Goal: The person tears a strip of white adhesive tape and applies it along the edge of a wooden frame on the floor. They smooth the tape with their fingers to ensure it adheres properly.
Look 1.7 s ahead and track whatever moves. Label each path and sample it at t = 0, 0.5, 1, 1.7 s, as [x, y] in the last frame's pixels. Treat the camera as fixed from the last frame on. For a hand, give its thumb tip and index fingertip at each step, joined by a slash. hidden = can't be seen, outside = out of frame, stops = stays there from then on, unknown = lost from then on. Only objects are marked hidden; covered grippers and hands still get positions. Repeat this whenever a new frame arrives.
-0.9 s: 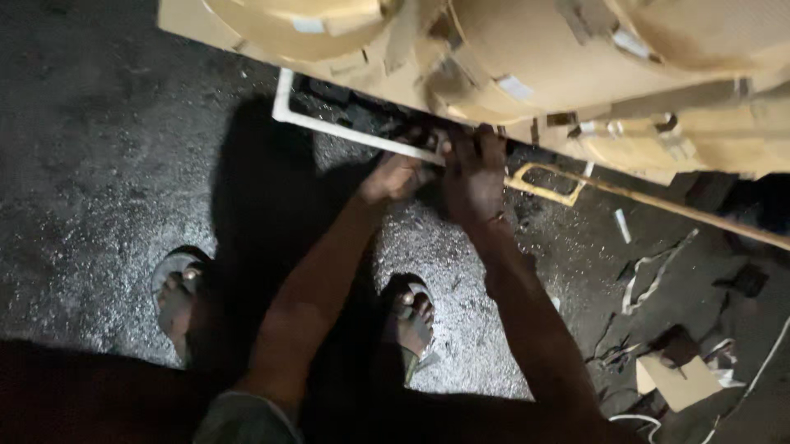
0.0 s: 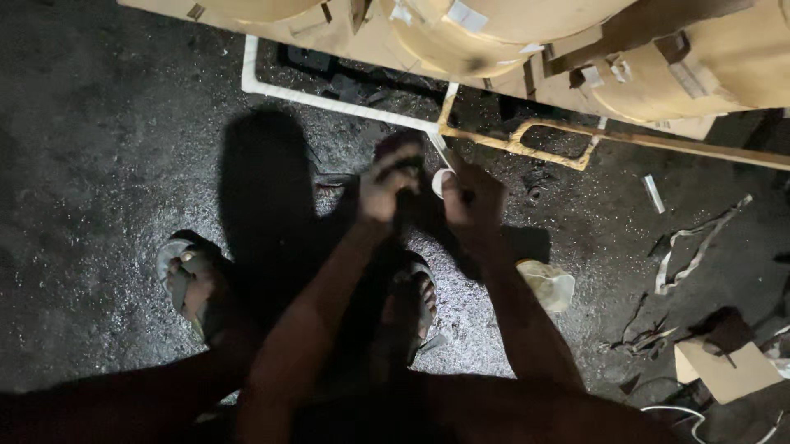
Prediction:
roll of white tape: [443, 184] [476, 150] [476, 140] [475, 125]
left hand: [418, 170]/[420, 142] [443, 147]/[437, 121] [459, 132]/[451, 108] [464, 146]/[468, 108]
right hand: [446, 173]/[447, 149] [487, 135]/[475, 141] [484, 72]/[493, 93] [466, 101]/[478, 96]

